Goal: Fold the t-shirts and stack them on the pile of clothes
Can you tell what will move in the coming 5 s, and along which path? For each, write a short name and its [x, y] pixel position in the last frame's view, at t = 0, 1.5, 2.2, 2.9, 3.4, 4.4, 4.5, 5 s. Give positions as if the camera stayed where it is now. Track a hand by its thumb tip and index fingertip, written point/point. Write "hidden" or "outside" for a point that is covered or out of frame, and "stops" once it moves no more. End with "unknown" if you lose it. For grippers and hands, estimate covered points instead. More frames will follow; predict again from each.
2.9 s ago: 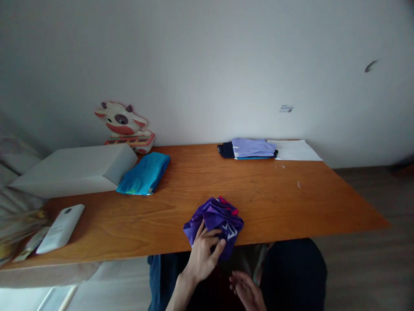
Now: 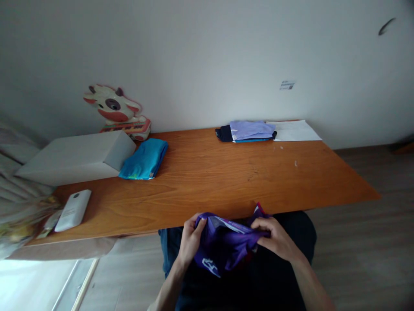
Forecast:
purple t-shirt: [225, 244] [216, 246] [225, 241] [220, 223] stops
left hand: [207, 217]/[211, 221] [184, 221]/[179, 231] [187, 211]/[188, 221] [195, 193]/[197, 196] [194, 192]/[196, 195] stops
right hand: [253, 236]/[252, 237] [253, 225]/[249, 234] [266, 207]/[268, 218] [250, 189]/[252, 198] [249, 189]/[252, 199] [247, 190]/[250, 199] stops

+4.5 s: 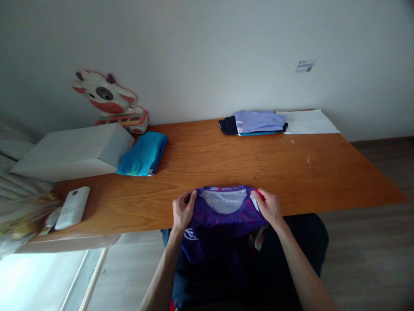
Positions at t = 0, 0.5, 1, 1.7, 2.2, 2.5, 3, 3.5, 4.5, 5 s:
purple t-shirt: [223, 225] [222, 224] [223, 225] [223, 226] [223, 226] [223, 213] [226, 193] [228, 187] [226, 189] [236, 192]
left hand: [196, 192]/[198, 193] [196, 193]/[199, 192] [197, 193]/[199, 192] [198, 193]/[199, 193] [200, 193]/[200, 192] [199, 179]/[199, 178] [201, 153]/[198, 154] [200, 146]/[199, 146] [170, 207]/[170, 196] [168, 191]/[161, 181]
right hand: [253, 192]/[256, 200] [253, 192]/[256, 201] [252, 192]/[255, 200] [251, 193]/[254, 201] [250, 192]/[251, 196] [248, 177]/[250, 177] [240, 149]/[248, 151] [242, 142]/[247, 146] [287, 200]/[286, 188] [291, 176]/[295, 167]

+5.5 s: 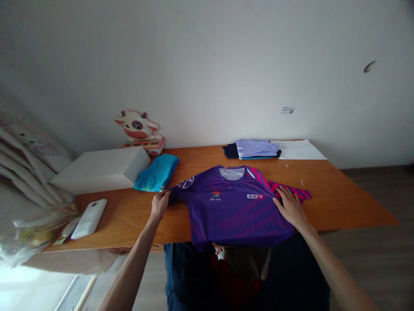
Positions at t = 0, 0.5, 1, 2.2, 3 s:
right hand: [276, 199]/[277, 189] [270, 200]/[275, 185] [289, 192]/[291, 193] [307, 186]/[305, 185] [266, 184]/[272, 173]

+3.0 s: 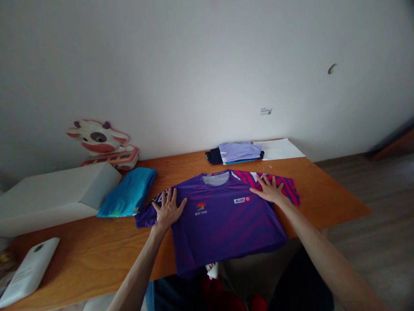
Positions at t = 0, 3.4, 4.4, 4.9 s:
left hand: [185, 199]/[177, 188] [139, 241]/[141, 232] [151, 217]/[152, 212] [150, 219]/[144, 213]
right hand: [253, 189]/[258, 176] [297, 199]/[300, 198] [292, 187]/[290, 184] [288, 189]/[288, 185]

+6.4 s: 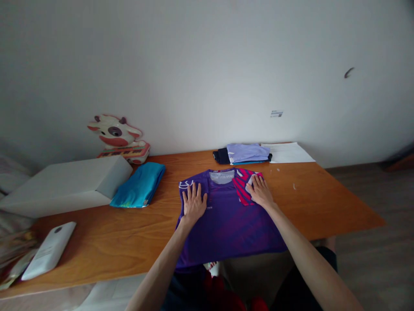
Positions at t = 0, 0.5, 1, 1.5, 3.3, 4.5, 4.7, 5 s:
purple t-shirt: [228, 217] [229, 217] [226, 217] [228, 216] [228, 223] [230, 252] [231, 240] [230, 230]
left hand: [206, 194]/[201, 184] [199, 194]/[191, 183] [203, 189]/[196, 179] [196, 190]/[190, 180] [210, 286]/[208, 295] [164, 301]/[168, 280] [178, 308]/[177, 280] [185, 288]/[178, 269]
right hand: [249, 185]/[253, 175] [257, 181]/[260, 174] [244, 184]/[247, 175] [256, 184]/[256, 175] [275, 264]/[277, 267] [333, 297]/[333, 285] unknown

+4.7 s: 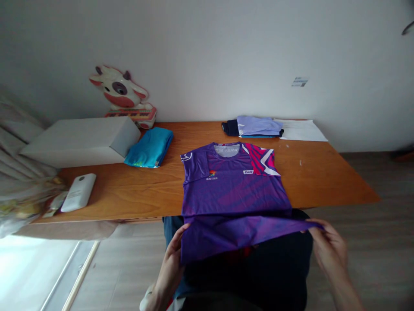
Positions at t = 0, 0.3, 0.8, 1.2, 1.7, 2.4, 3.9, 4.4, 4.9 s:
purple t-shirt: [235, 200] [236, 192] [236, 185] [236, 186] [234, 181] [235, 181] [246, 227] [243, 202] [235, 186]
left hand: [190, 240]/[188, 224] [195, 229]/[188, 217] [182, 205]/[183, 210] [184, 198]/[186, 199] [181, 188]/[182, 188] [181, 186]/[179, 187] [137, 286]/[147, 282] [160, 202]/[159, 200] [188, 154]/[185, 155]

